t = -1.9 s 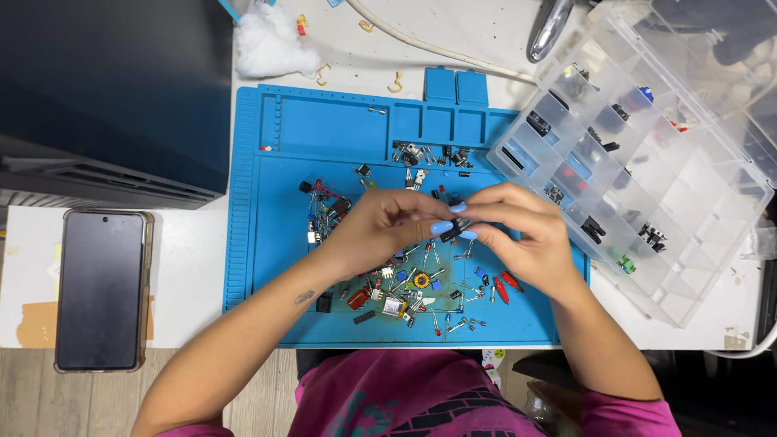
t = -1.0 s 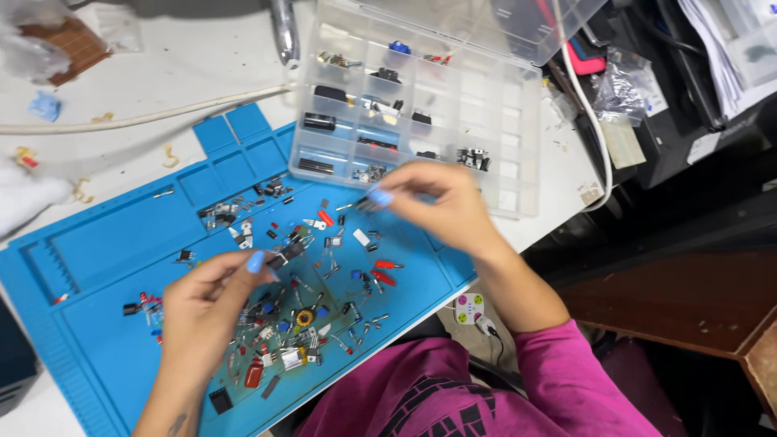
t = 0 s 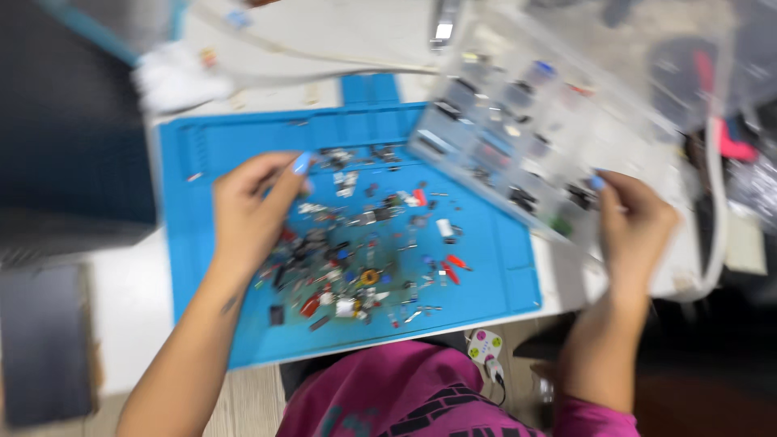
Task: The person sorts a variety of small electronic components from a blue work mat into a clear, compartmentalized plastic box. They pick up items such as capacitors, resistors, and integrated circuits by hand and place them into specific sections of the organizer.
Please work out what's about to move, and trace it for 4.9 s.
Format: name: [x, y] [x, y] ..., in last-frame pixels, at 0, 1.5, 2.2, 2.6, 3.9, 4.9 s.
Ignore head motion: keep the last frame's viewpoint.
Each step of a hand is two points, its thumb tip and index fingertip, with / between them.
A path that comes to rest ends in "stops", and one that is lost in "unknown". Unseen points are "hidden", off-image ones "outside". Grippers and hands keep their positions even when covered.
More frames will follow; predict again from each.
black three-legged transistor: hidden [366, 237] [393, 237] [408, 239] hidden hidden
left hand: [303, 164]/[311, 159] [359, 249]/[364, 242] [373, 238]/[389, 238] [353, 235]/[358, 241] [271, 165]/[276, 155] [323, 250]/[318, 242]
right hand: [603, 186]/[602, 176] [371, 237]/[363, 227] [397, 224]/[393, 224] [419, 239]/[414, 231] [688, 261]/[685, 261] [386, 228]/[373, 218]

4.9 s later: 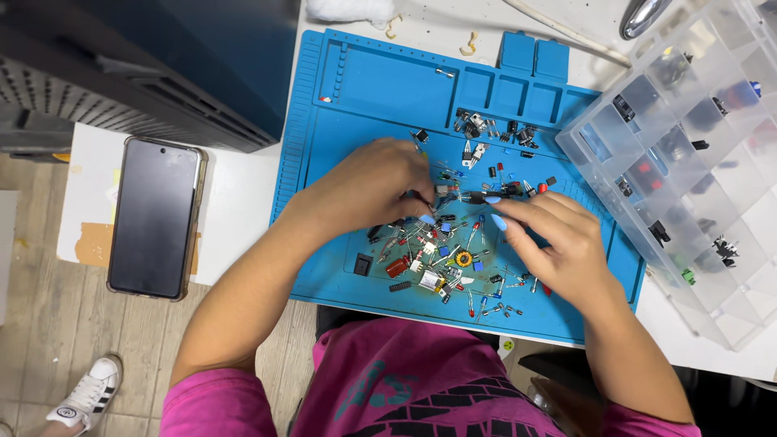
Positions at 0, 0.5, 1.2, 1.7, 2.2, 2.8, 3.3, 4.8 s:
black three-legged transistor: hidden [487, 228] [518, 216] [591, 251] outside [748, 246] hidden hidden
left hand: [429, 221]/[428, 211] [477, 229]/[480, 226] [472, 192]/[474, 196] [460, 147]/[475, 141] [472, 144]/[483, 124] [472, 142]/[479, 128] [475, 145]/[483, 134] [450, 129]/[447, 130]
right hand: [504, 218]/[494, 204] [502, 229]/[490, 210] [534, 213]/[516, 210] [621, 251]/[601, 245] outside [767, 258]/[761, 251] [765, 272]/[751, 255] [517, 179]/[508, 163]

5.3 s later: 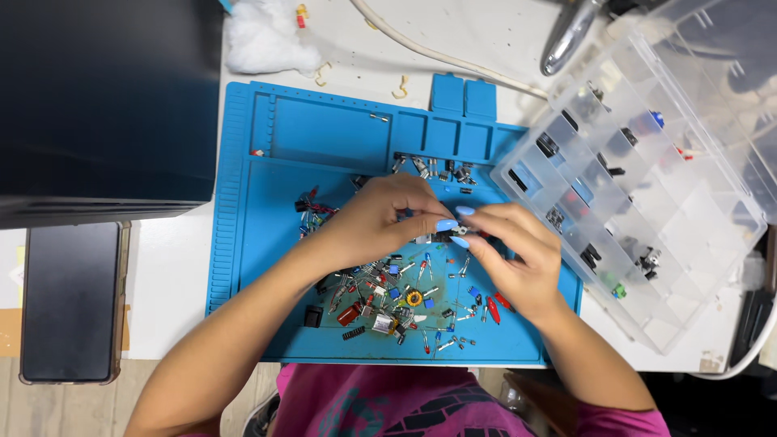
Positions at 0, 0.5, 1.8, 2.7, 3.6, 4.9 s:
black three-legged transistor: [452, 232] [470, 245] hidden hidden hidden hidden
black transistor with metal tab: [422, 238] [422, 238] [422, 238] [422, 238] [428, 242] [460, 248]
black transistor with metal tab: [442, 237] [442, 237] [442, 237] [442, 237] [446, 239] [486, 239]
left hand: [443, 215]/[448, 224] [454, 233]/[467, 237] [367, 143]/[370, 142] [420, 214]/[417, 200] [423, 251]/[424, 234] [459, 264]/[467, 253]
right hand: [463, 234]/[465, 214] [501, 246]/[496, 242] [619, 255]/[611, 254] [575, 240]/[609, 206] [463, 259]/[458, 242] [504, 256]/[501, 228]

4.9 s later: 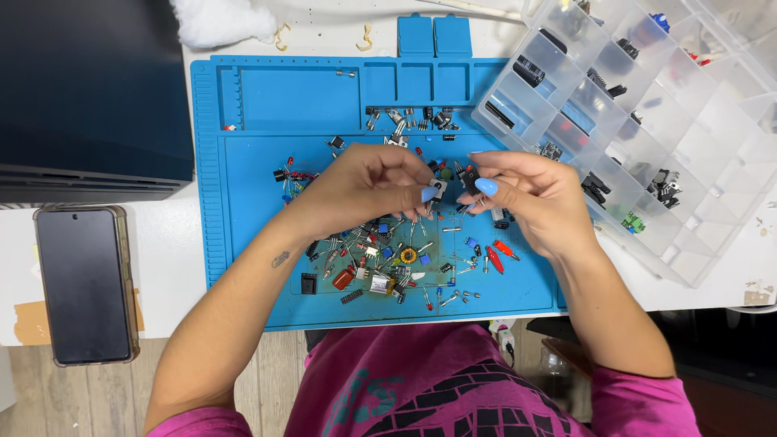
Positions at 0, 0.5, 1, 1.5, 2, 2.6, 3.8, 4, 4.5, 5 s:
black transistor with metal tab: [437, 189] [441, 182] [418, 167] [436, 179] [456, 184] [477, 190] hidden hidden hidden hidden
black transistor with metal tab: [470, 181] [488, 183] [496, 172] [502, 175] hidden hidden [711, 170] [712, 173] [696, 185] hidden
left hand: [427, 199]/[437, 189] [426, 192]/[448, 186] [416, 143]/[438, 179] [429, 177]/[458, 179] [442, 231]/[431, 232] [465, 195]/[465, 188] [710, 135]/[700, 131] [694, 157]/[679, 152] [651, 167]/[657, 178] [571, 148]/[569, 143]
right hand: [482, 190]/[477, 162] [497, 172]/[463, 168] [507, 154]/[446, 163] [508, 163]/[460, 163] [482, 222]/[472, 197] [604, 235]/[618, 207] [712, 175]/[727, 170] [716, 172]/[721, 170] [709, 173]/[709, 182] [720, 184]/[690, 189]

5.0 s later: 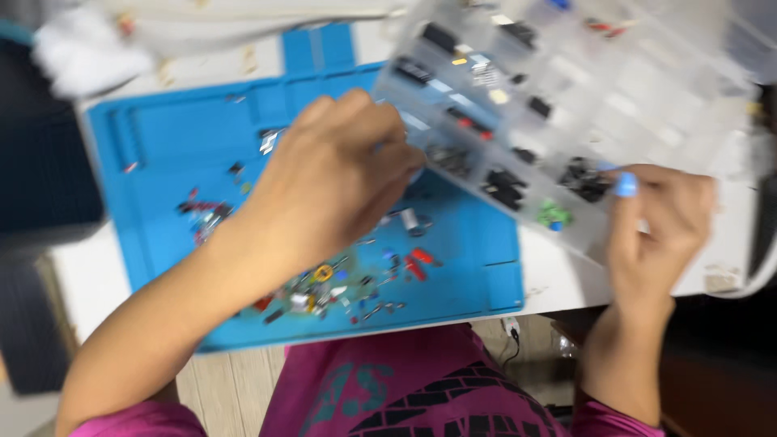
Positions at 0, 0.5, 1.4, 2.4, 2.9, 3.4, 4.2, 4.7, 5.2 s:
small glass fuse: hidden hidden hidden [388, 278] [396, 284] [457, 290] [561, 287] [596, 256] hidden
left hand: [411, 167]/[408, 162] [229, 219]/[236, 216] [257, 260]/[252, 235] [345, 335]/[330, 327] [355, 313]/[349, 307] [351, 318]/[347, 313] [371, 340]/[374, 334] [370, 345]/[364, 340] [376, 332]/[386, 323]
right hand: [620, 177]/[596, 182] [576, 193]/[573, 192] [417, 265]/[417, 258] [388, 290]/[399, 276] [399, 290]/[396, 287] [457, 297]/[469, 301] [571, 295]/[572, 282] [606, 262]/[602, 259] [536, 318]/[527, 310]

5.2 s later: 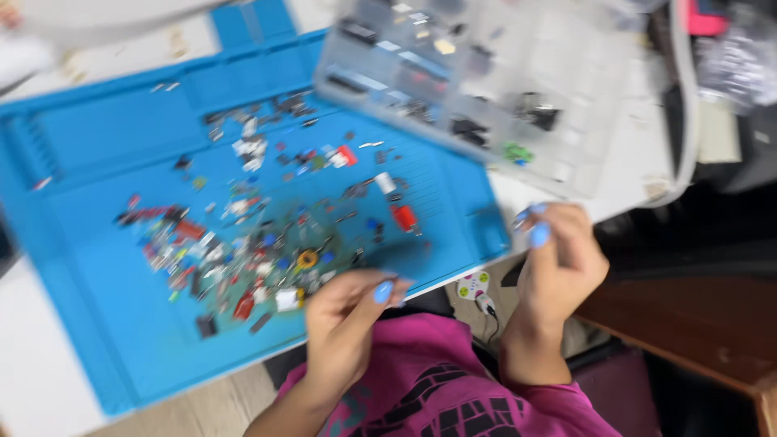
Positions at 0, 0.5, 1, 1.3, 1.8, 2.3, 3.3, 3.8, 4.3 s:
blue LED with wire legs: hidden hidden hidden hidden hidden [339, 289] [339, 289] [347, 283] [390, 305]
left hand: [384, 289]/[392, 280] [403, 304]/[403, 295] [386, 304]/[388, 295] [324, 291]/[325, 283] [355, 300]/[342, 290] [306, 308]/[280, 295] [350, 320]/[328, 306] [339, 307]/[327, 304] [382, 321]/[378, 312]
right hand: [538, 223]/[525, 225] [424, 305]/[418, 292] [557, 191]/[559, 203] [568, 167]/[566, 179] [484, 208]/[488, 212] [440, 237]/[441, 232] [432, 249]/[435, 250] [420, 265]/[421, 262] [414, 300]/[407, 298]

